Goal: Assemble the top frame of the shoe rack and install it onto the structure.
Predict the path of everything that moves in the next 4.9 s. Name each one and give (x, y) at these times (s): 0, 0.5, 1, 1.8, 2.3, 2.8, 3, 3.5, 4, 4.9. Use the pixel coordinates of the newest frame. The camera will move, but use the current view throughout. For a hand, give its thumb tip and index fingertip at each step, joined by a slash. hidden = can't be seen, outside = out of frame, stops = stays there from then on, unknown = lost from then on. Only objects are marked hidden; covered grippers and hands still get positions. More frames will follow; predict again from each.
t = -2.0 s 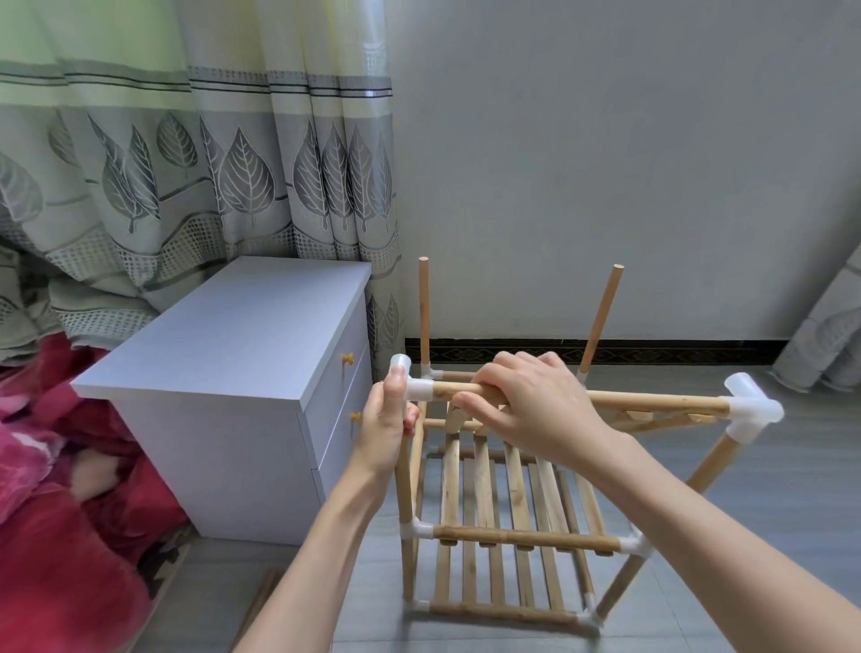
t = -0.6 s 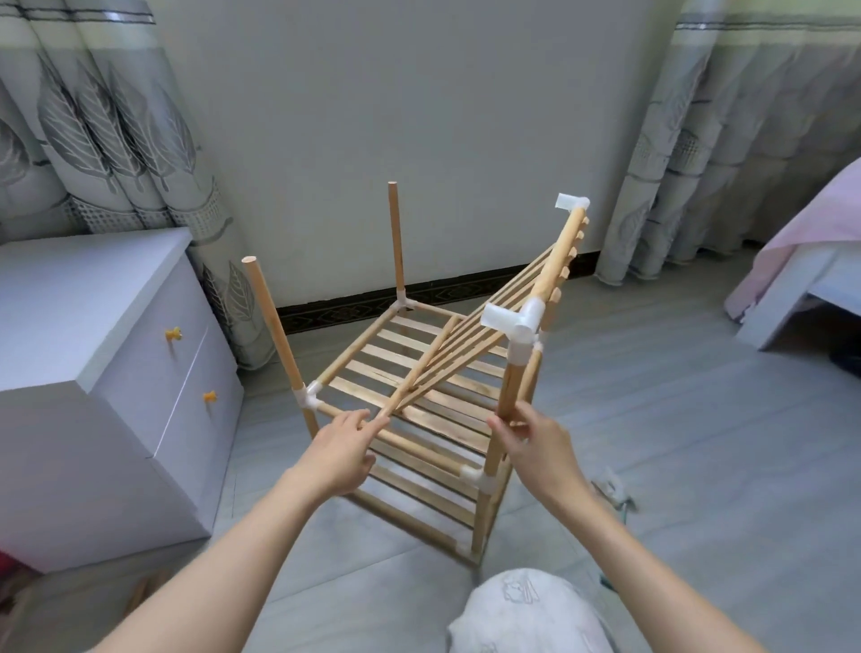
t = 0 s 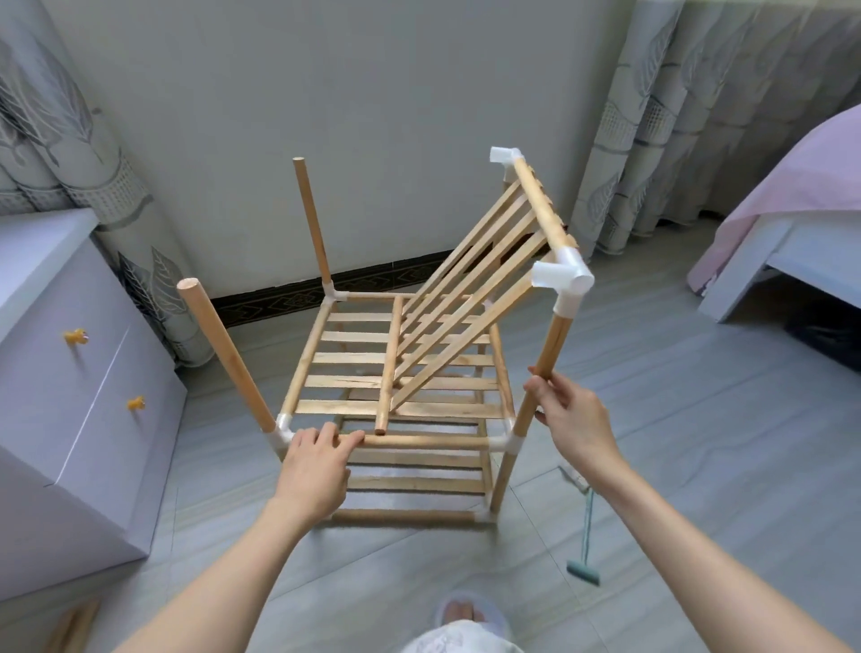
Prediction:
wooden shoe rack: (401, 384) (384, 372) (336, 354) (363, 357) stops
wooden rod: (81, 630) (81, 630) (81, 630) (81, 630) (81, 630) outside outside (70, 501) (30, 435) (151, 337)
left hand: (351, 458)/(365, 418) (346, 504)/(365, 444) (306, 445)/(315, 390) outside/(28, 609) outside outside outside/(76, 646) (91, 504)/(121, 466) (49, 443)/(78, 396) (186, 325)/(211, 279)
right hand: (528, 374)/(520, 372) (516, 342)/(514, 335) (429, 330)/(463, 295) (157, 555)/(154, 516) (242, 622)/(224, 589) (251, 627)/(240, 589) (245, 565)/(244, 529) (301, 431)/(288, 401) (329, 519)/(294, 473) (458, 266)/(450, 292)

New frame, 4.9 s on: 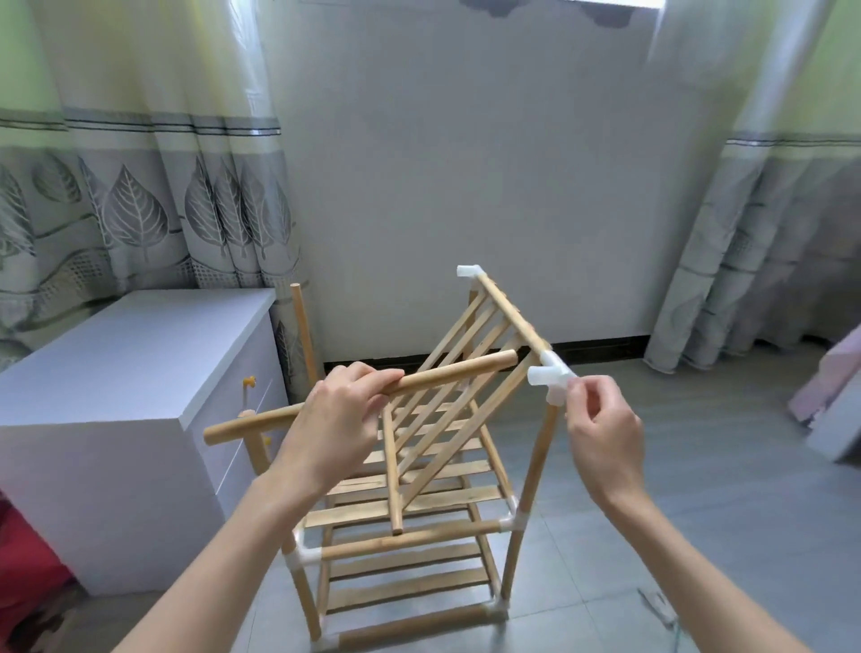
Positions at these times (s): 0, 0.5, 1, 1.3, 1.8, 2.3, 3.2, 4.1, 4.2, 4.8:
wooden rod: (363, 394) (375, 400) (383, 402) (384, 391) (386, 392) (397, 378) stops
white plastic corner connector: hidden hidden hidden hidden hidden (660, 597) (660, 597) (642, 558) (632, 540) (447, 391)
left hand: (383, 390)/(402, 361) (416, 392)/(431, 365) (442, 405)/(442, 380) (450, 377)/(446, 381) (454, 383)/(450, 379) (564, 493)/(583, 458) outside (573, 606)/(580, 563) (571, 583)/(581, 543) (433, 407)/(431, 395)
right hand: (572, 374)/(563, 392) (559, 375)/(538, 370) (562, 373)/(556, 351) (561, 368)/(552, 354) (563, 369)/(554, 352) (605, 457)/(604, 419) (686, 611)/(691, 592) (654, 555)/(652, 548) (645, 540)/(641, 531) (452, 394)/(453, 382)

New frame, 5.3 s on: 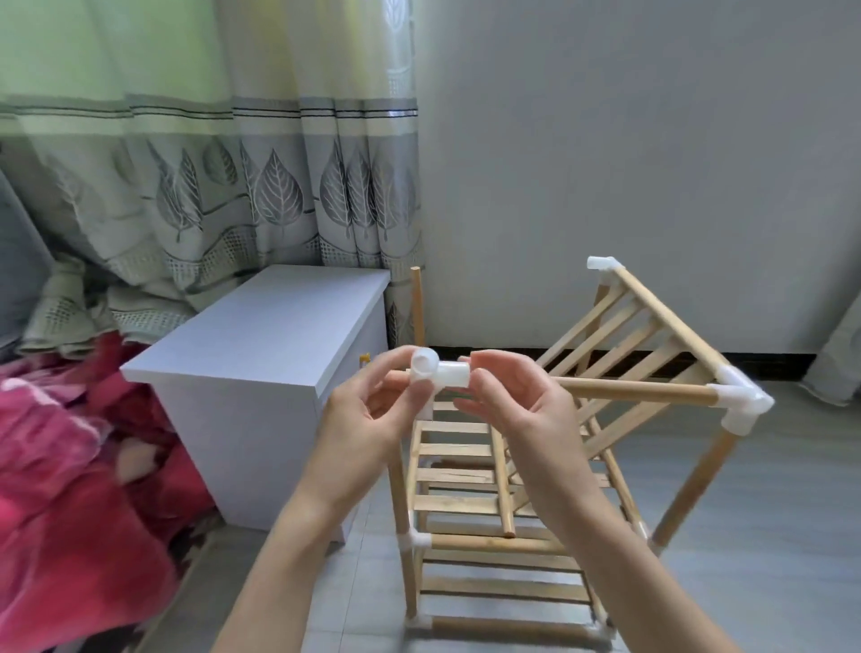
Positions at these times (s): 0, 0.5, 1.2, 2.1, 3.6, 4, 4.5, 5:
wooden shoe rack: (504, 491) (504, 491) (504, 491) (504, 491) (504, 491) (504, 491) (521, 484) (531, 485)
wooden rod: (579, 386) (560, 385) (558, 385) (563, 383) (562, 387) (567, 391) (566, 398) (602, 392)
white plastic corner connector: (436, 370) (360, 369) (381, 370) (378, 374) (385, 380) (394, 381) (398, 393) (439, 402)
left hand: (436, 380)/(436, 350) (367, 374)/(359, 348) (396, 382)/(387, 352) (401, 387)/(380, 352) (396, 371)/(380, 350) (407, 373)/(390, 352) (396, 377)/(391, 366) (432, 404)/(430, 379)
right hand: (472, 373)/(464, 359) (467, 382)/(449, 394) (463, 373)/(448, 381) (479, 373)/(462, 382) (471, 378)/(467, 381) (476, 371)/(462, 380) (473, 380)/(463, 391) (527, 376)/(498, 393)

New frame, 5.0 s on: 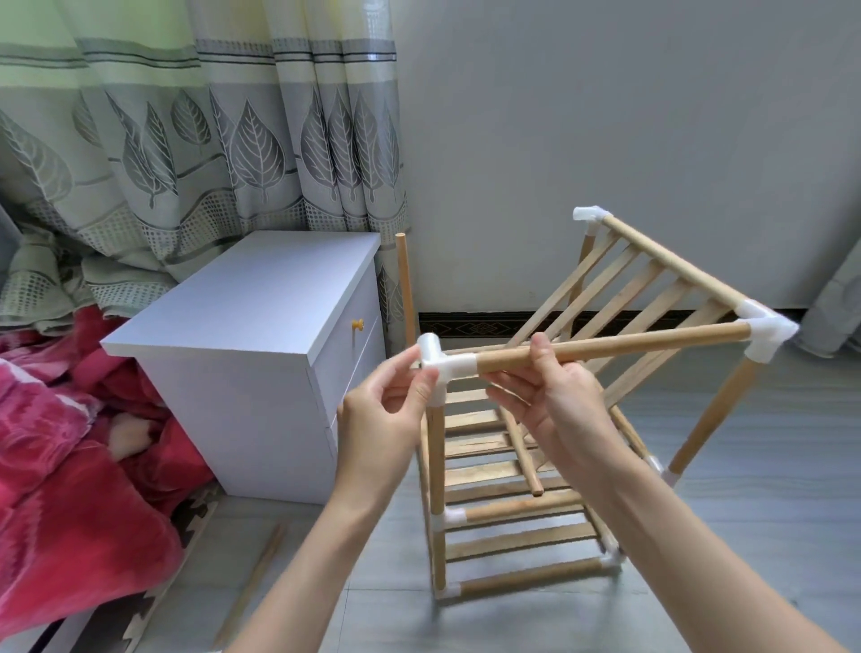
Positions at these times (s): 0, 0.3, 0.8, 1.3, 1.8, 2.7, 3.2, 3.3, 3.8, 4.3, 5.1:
wooden shoe rack: (531, 444) (563, 415) (607, 427) (619, 447) (591, 453) (615, 458) (612, 477) (606, 478) (612, 492) (617, 494) (623, 501)
slatted wooden shelf panel: (619, 323) (619, 323) (619, 323) (619, 323) (619, 323) (567, 337) (617, 355) (627, 347) (632, 323) stops
wooden rod: (612, 346) (763, 317) outside stops
white plastic corner connector: (439, 364) outside stops
left hand: (431, 366)/(428, 339) (601, 477)/(618, 423) (551, 514)/(564, 460) (591, 543)/(606, 497) (593, 558)/(606, 533) (629, 464)/(627, 446) (689, 484)/(701, 471) (731, 454)/(741, 449) (817, 403)/(794, 381) outside/(749, 414) (780, 447)/(753, 412)
right hand: (531, 334)/(500, 353) (751, 317)/(720, 331) (807, 403)/(761, 404) outside outside/(854, 432) outside/(843, 443) outside/(828, 448) (851, 442)/(823, 452) (859, 448)/(828, 445) (830, 455)/(794, 458) (820, 459)/(793, 442)

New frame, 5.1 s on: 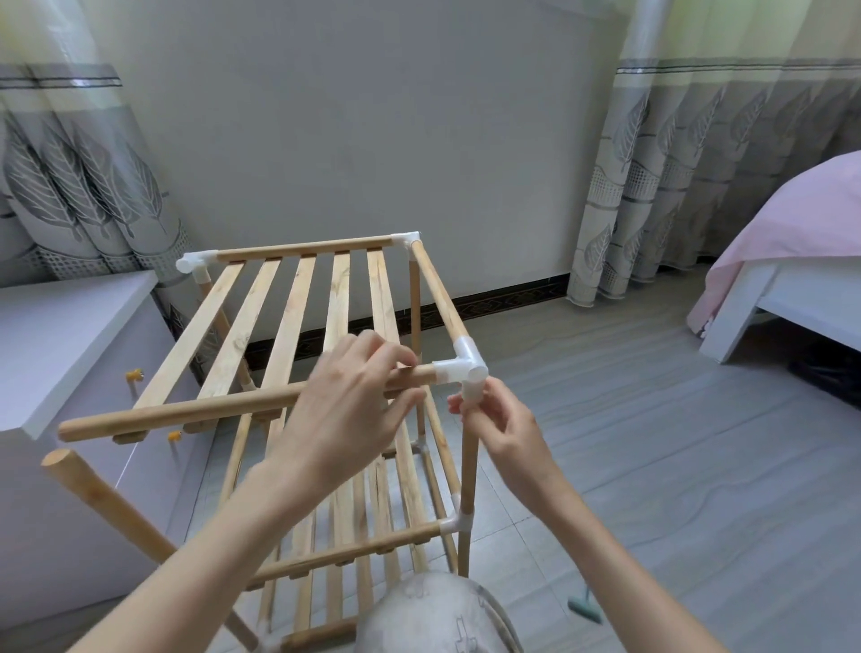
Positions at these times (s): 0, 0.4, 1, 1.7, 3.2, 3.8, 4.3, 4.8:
wooden shoe rack: (343, 471) (339, 464) (348, 464) (344, 461) (353, 433) (362, 414) (371, 404) (385, 389)
slatted wooden shelf panel: (296, 323) (289, 319) (310, 315) (301, 323) (320, 294) (332, 280) (338, 276) (359, 262)
left hand: (423, 389)/(411, 367) (385, 390)/(373, 380) (421, 372)/(406, 375) (402, 374)/(404, 371) (313, 357)/(325, 336) (325, 337)/(338, 300) (209, 399)/(203, 372) (267, 361)/(266, 360)
right hand: (457, 390)/(445, 382) (444, 309)/(429, 318) (459, 315)/(442, 326) (476, 349)/(461, 357) (466, 320)/(451, 343) (466, 294)/(455, 316) (379, 347)/(392, 306) (414, 312)/(428, 260)

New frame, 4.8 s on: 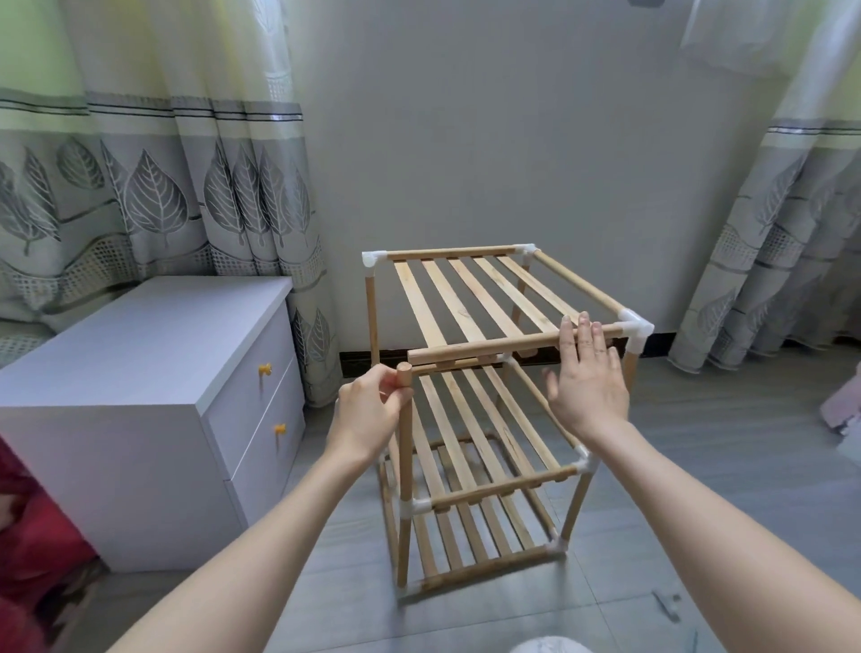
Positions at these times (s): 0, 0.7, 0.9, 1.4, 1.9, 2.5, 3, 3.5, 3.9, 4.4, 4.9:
wooden shoe rack: (478, 424) (489, 406) (489, 406) (489, 406) (489, 406) (482, 412) (500, 427) (505, 439) (471, 453) (439, 462) (439, 462)
slatted wooden shelf panel: (478, 296) (496, 286) stops
wooden rod: (301, 600) (301, 600) (301, 600) (301, 600) (140, 573) (182, 508) (306, 454) (342, 464) (349, 515) (395, 533) (464, 426)
left hand: (409, 386)/(409, 385) (260, 489)/(260, 441) (183, 615)/(185, 569) outside outside/(198, 638) (236, 507)/(257, 480) (318, 452)/(338, 429) (351, 462)/(369, 438) (360, 513)/(385, 498) (410, 520)/(427, 504) (380, 430)/(388, 414)
right hand: (550, 361)/(574, 311) (342, 516)/(341, 480) (303, 577)/(306, 548) outside/(290, 632) (300, 632)/(305, 586) (381, 518)/(377, 471) (490, 578)/(488, 543) (458, 507)/(466, 490) (465, 549)/(464, 542) (442, 487)/(430, 488) (427, 416)/(411, 393)

